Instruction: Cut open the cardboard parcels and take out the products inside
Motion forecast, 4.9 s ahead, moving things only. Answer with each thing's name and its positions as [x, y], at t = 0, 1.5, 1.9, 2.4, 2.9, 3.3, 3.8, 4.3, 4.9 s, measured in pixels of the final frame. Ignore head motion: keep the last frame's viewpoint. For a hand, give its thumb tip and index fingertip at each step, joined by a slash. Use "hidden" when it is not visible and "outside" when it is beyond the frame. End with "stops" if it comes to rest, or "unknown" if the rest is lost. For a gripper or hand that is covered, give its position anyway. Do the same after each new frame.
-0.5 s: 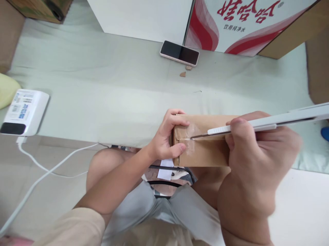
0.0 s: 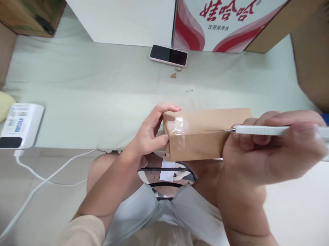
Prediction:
plain brown cardboard parcel: [206, 135] [184, 96] [190, 125] [206, 135] [207, 135] [210, 142] [208, 141] [206, 138] [203, 136]
white utility knife: [275, 131] hidden [235, 96] stops
yellow cream puff snack box: hidden [189, 89] [190, 117] [193, 136] [192, 137] [192, 139] [182, 135] [185, 123] [186, 120]
right hand: [283, 116]/[259, 135] [205, 119]/[211, 100] [231, 109]/[229, 106] [210, 147]/[210, 147] [259, 140]/[253, 150] [236, 156]/[235, 142] [214, 153]/[204, 155] [212, 142]/[217, 140] [211, 136]/[210, 124]

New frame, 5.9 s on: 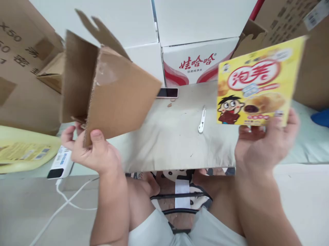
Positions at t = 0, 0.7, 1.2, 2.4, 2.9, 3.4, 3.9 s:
plain brown cardboard parcel: [154, 129] [120, 106] stops
yellow cream puff snack box: [258, 83] [206, 105] [180, 113] [217, 82] [247, 88] [229, 71] [204, 70]
right hand: [271, 117]/[273, 101] [227, 116]/[228, 114] [196, 126]/[195, 123] [228, 96]/[226, 93] [250, 92]/[255, 89] [230, 76]/[226, 79] [162, 82]/[160, 80]

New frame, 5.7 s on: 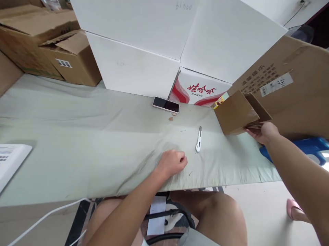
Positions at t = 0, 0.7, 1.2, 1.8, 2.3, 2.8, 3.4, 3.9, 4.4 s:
white utility knife: [198, 140] [198, 140] [198, 140] [198, 140] [198, 140] [199, 139] [200, 137] [233, 146] [249, 170]
brown cardboard parcel with small white label: [75, 58] [75, 58] [75, 58] [72, 62] [61, 79] [177, 136] [170, 136] [193, 147] [209, 159]
left hand: [183, 158]/[181, 165] [177, 156]/[171, 162] [171, 155]/[171, 162] [142, 153]/[132, 159] [138, 144]/[137, 151] [108, 141]/[114, 132] [149, 128]/[147, 115] [175, 153]/[165, 131] [194, 168]/[186, 151]

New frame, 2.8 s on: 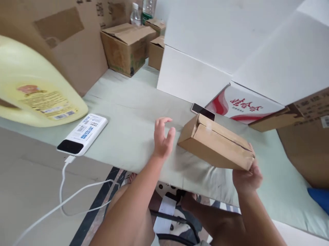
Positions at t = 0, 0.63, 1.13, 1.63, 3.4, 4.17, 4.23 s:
white utility knife: [233, 153] [234, 150] [281, 170] [321, 196] [309, 198] hidden hidden
brown cardboard parcel with small white label: [216, 142] [210, 139] [235, 156] [261, 172] [260, 170] [266, 172] [251, 171]
white Super Meal chocolate box: hidden hidden hidden hidden hidden [266, 170] [251, 168]
left hand: [172, 128]/[172, 123] [203, 126]/[198, 116] [224, 155]/[214, 133] [245, 175]/[235, 157] [240, 176]/[234, 155] [241, 164]/[229, 156] [242, 164]/[229, 158]
right hand: [246, 158]/[243, 139] [233, 155]/[230, 150] [292, 171]/[287, 163] [328, 197]/[312, 188] [276, 184]/[268, 181] unknown

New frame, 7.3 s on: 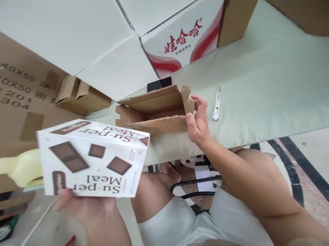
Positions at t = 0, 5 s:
white Super Meal chocolate box: [93, 161] [205, 46]
left hand: [92, 175]/[100, 134] [170, 144]/[171, 136]

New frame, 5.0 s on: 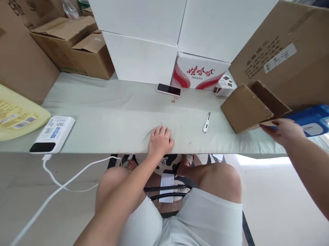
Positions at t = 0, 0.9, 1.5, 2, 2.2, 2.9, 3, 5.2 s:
left hand: [169, 138]/[170, 132] [167, 138]/[169, 132] [171, 138]/[172, 133] [171, 170]/[167, 179] [165, 196]/[159, 210] [160, 200]/[154, 214] [160, 201]/[155, 214] [94, 131]/[98, 140]

